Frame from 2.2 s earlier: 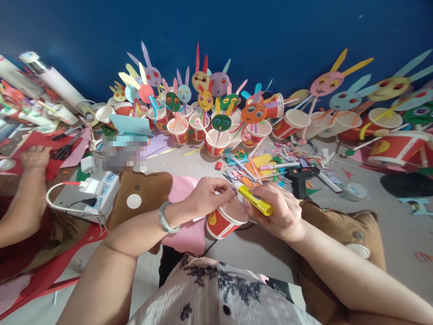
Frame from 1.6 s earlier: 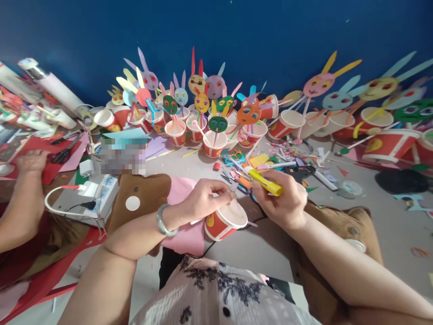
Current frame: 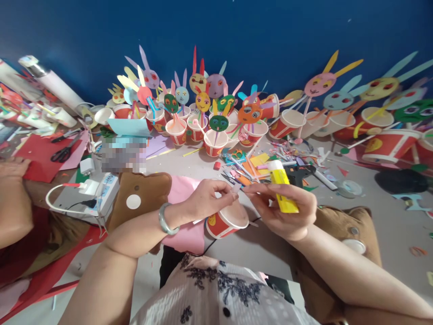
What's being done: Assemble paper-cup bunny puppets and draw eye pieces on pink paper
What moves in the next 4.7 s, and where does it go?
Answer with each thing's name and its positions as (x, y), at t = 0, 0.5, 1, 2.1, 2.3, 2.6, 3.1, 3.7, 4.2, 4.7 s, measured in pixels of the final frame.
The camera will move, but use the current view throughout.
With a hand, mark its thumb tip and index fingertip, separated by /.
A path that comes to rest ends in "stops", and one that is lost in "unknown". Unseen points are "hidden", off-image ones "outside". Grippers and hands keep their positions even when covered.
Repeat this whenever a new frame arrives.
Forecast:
yellow glue tube: hidden hidden (251, 197) (257, 202) (254, 200) (254, 203) (254, 206) (255, 206) (256, 203) (253, 207)

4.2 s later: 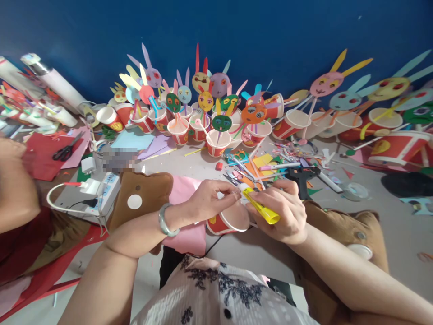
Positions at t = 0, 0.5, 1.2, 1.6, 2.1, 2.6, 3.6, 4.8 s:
yellow glue tube: (260, 206) (258, 210) (259, 211) (263, 206) (278, 199) (258, 211) (281, 183) (262, 184)
right hand: (247, 202)/(248, 200) (247, 205)/(250, 203) (248, 204)/(248, 203) (248, 202)/(250, 199) (260, 197)/(265, 189) (248, 204)/(249, 200) (272, 182)/(268, 174) (257, 182)/(253, 187)

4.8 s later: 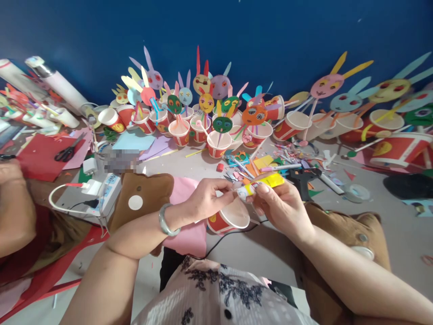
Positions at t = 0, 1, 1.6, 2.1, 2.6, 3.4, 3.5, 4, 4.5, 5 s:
red paper cup with straws: (228, 217) (228, 217) (230, 220) (233, 230) (230, 237) (231, 237) (231, 237) (230, 238) (229, 240) (227, 247)
yellow glue tube: (262, 185) (263, 188) (256, 173) (242, 186) (246, 193) (247, 190) (247, 190) (246, 193) (249, 197) (253, 209)
left hand: (239, 192)/(235, 201) (240, 192)/(231, 202) (243, 198)/(242, 200) (248, 212)/(250, 215) (249, 221)/(248, 224) (251, 220)/(250, 222) (250, 220)/(249, 223) (249, 222)/(246, 225) (248, 226)/(251, 228) (250, 237)/(252, 241)
right hand: (257, 183)/(254, 189) (250, 190)/(255, 182) (257, 177)/(252, 170) (244, 190)/(237, 182) (250, 189)/(250, 188) (269, 181)/(264, 189) (261, 185)/(258, 183) (255, 189)/(254, 191) (260, 183)/(250, 184) (260, 196)/(258, 199)

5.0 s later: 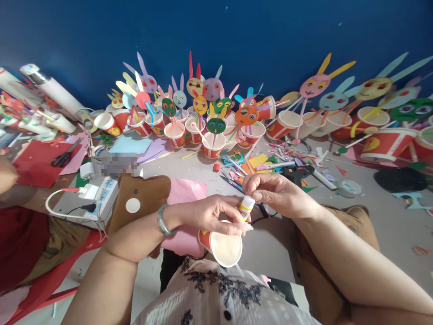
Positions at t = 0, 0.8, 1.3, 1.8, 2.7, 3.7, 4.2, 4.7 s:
red paper cup with straws: (222, 245) (225, 231) (223, 236) stops
yellow glue tube: (246, 207) (238, 187) (242, 194) (243, 196) (242, 192) (243, 197) (243, 198) (242, 195)
left hand: (244, 234)/(246, 238) (242, 214)/(242, 217) (243, 222)/(244, 224) (243, 224)/(245, 226) (243, 219)/(243, 222) (243, 223)/(245, 225) (244, 226)/(245, 227) (243, 222)/(243, 224)
right hand: (253, 194)/(251, 197) (253, 176)/(253, 187) (251, 181)/(247, 179) (248, 182)/(247, 187) (248, 174)/(247, 181) (248, 180)/(247, 188) (246, 173)/(249, 184) (263, 161)/(266, 183)

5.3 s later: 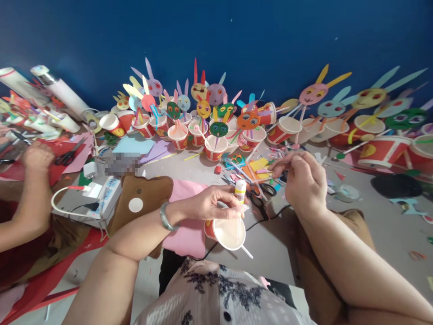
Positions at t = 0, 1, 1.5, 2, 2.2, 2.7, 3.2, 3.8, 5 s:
red paper cup with straws: (226, 231) (227, 227) (227, 227) (227, 228) (227, 227) (227, 225) (227, 223) (228, 222) (223, 209)
yellow glue tube: (240, 190) (238, 186) (238, 186) (238, 186) (237, 186) (236, 183) (234, 181) (238, 181) (271, 174)
left hand: (244, 216)/(242, 218) (242, 211)/(243, 213) (241, 211)/(242, 214) (242, 212)/(242, 214) (243, 211)/(242, 215) (241, 208)/(240, 211) (239, 204)/(239, 207) (243, 203)/(240, 206) (234, 184)/(230, 192)
right hand: (291, 153)/(282, 163) (258, 176)/(262, 181) (255, 174)/(255, 175) (257, 174)/(252, 181) (255, 178)/(253, 179) (264, 168)/(259, 184) (259, 171)/(259, 173) (239, 185)/(228, 179) (259, 176)/(260, 164)

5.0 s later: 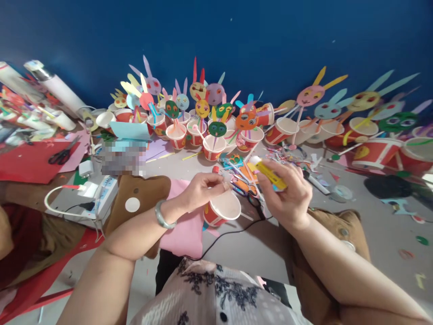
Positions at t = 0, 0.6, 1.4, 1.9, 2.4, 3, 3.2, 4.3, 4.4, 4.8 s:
red paper cup with straws: (221, 209) (217, 200) (217, 206) (215, 208) (216, 203) (215, 202) (216, 205) (215, 203) stops
yellow glue tube: (269, 174) (278, 154) (255, 166) stops
black hot glue gun: (296, 178) (296, 178) (296, 178) (294, 184) (370, 168) (266, 188) (261, 176) (233, 203) (224, 201) (230, 187)
left hand: (232, 184)/(227, 192) (224, 170)/(221, 178) (227, 176)/(224, 183) (227, 177)/(224, 183) (225, 175)/(221, 181) (225, 175)/(221, 183) (227, 177)/(224, 185) stops
right hand: (257, 176)/(258, 164) (276, 165)/(260, 154) (266, 179)/(267, 172) (286, 189)/(298, 179) (321, 169)/(327, 164) (257, 185)/(257, 191) (247, 183)/(252, 181) (245, 185)/(244, 185) (239, 191)/(239, 188) (240, 198)/(238, 189)

